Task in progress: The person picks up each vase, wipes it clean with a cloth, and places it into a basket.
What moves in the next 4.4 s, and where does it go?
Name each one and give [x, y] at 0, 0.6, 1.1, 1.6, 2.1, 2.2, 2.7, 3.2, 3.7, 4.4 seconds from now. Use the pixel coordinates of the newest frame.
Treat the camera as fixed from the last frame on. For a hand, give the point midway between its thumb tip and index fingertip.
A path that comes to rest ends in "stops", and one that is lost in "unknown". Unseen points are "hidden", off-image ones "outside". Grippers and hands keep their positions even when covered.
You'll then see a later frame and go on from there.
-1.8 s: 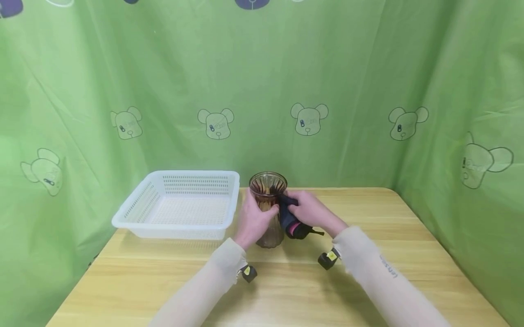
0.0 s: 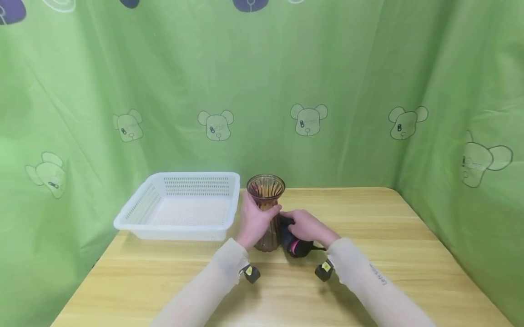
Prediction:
dark cloth with pink stripe: [293, 238] [292, 217] [293, 241] [291, 218] [292, 233] [292, 237] [294, 228] [292, 223] [294, 240] [291, 219]
right hand: [296, 218] [297, 199] [297, 220] [297, 197] [296, 212] [297, 216] [297, 207] [297, 203] [300, 220] [298, 199]

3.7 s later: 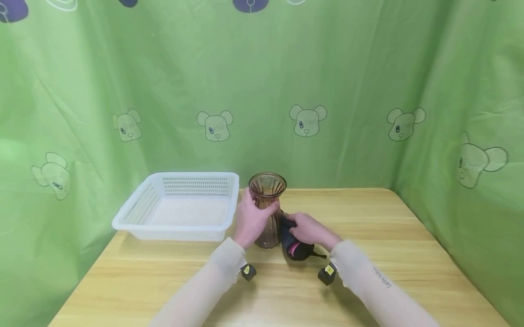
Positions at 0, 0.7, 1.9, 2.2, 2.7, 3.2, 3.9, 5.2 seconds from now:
dark cloth with pink stripe: [293, 240] [290, 219] [291, 215] [291, 226] [293, 234] [292, 217] [293, 237] [292, 242]
right hand: [299, 220] [297, 199] [297, 194] [295, 207] [297, 215] [299, 196] [299, 217] [298, 221]

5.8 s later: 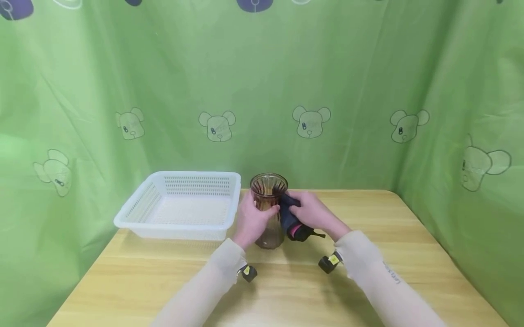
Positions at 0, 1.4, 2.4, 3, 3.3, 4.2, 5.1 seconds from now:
dark cloth with pink stripe: [292, 220] [292, 229] [292, 217] [293, 238] [292, 224] [293, 240] [293, 229]
right hand: [299, 199] [296, 208] [297, 197] [298, 218] [298, 201] [298, 219] [298, 207]

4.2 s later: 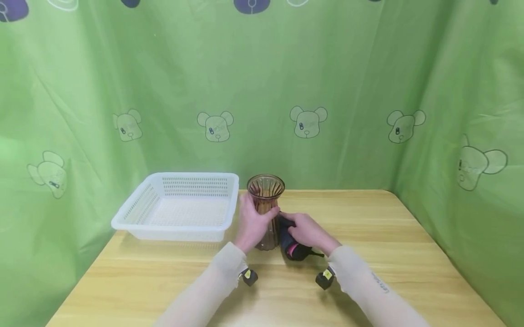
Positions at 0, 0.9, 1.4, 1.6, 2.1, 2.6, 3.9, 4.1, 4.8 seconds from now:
dark cloth with pink stripe: [292, 240] [291, 229] [292, 234] [291, 223] [291, 229] [291, 233] [290, 224] [291, 216] [291, 238]
right hand: [296, 219] [296, 207] [297, 213] [297, 200] [296, 208] [297, 213] [296, 202] [297, 195] [294, 218]

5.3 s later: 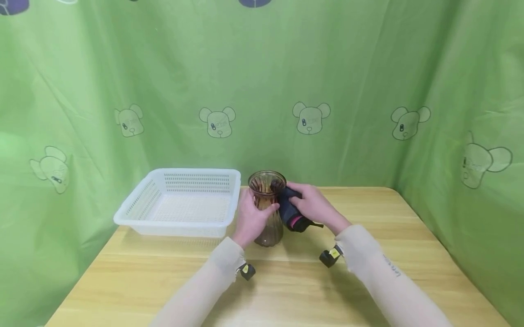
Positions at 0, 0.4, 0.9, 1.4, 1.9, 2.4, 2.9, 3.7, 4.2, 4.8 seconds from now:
dark cloth with pink stripe: [292, 211] [291, 228] [293, 231] [293, 216] [292, 234] [292, 234] [291, 218] [291, 223] [291, 220] [294, 226]
right hand: [298, 190] [296, 207] [297, 209] [299, 195] [297, 213] [298, 213] [297, 199] [297, 204] [297, 203] [298, 208]

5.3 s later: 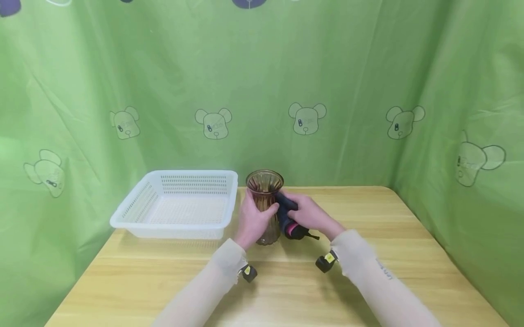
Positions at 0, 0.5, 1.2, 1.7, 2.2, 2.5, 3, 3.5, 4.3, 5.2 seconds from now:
dark cloth with pink stripe: [290, 219] [291, 235] [288, 217] [290, 234] [287, 213] [287, 224] [289, 231] [287, 211] [288, 232] [289, 228]
right hand: [295, 201] [296, 217] [295, 198] [295, 217] [295, 194] [292, 207] [294, 214] [295, 193] [293, 214] [292, 210]

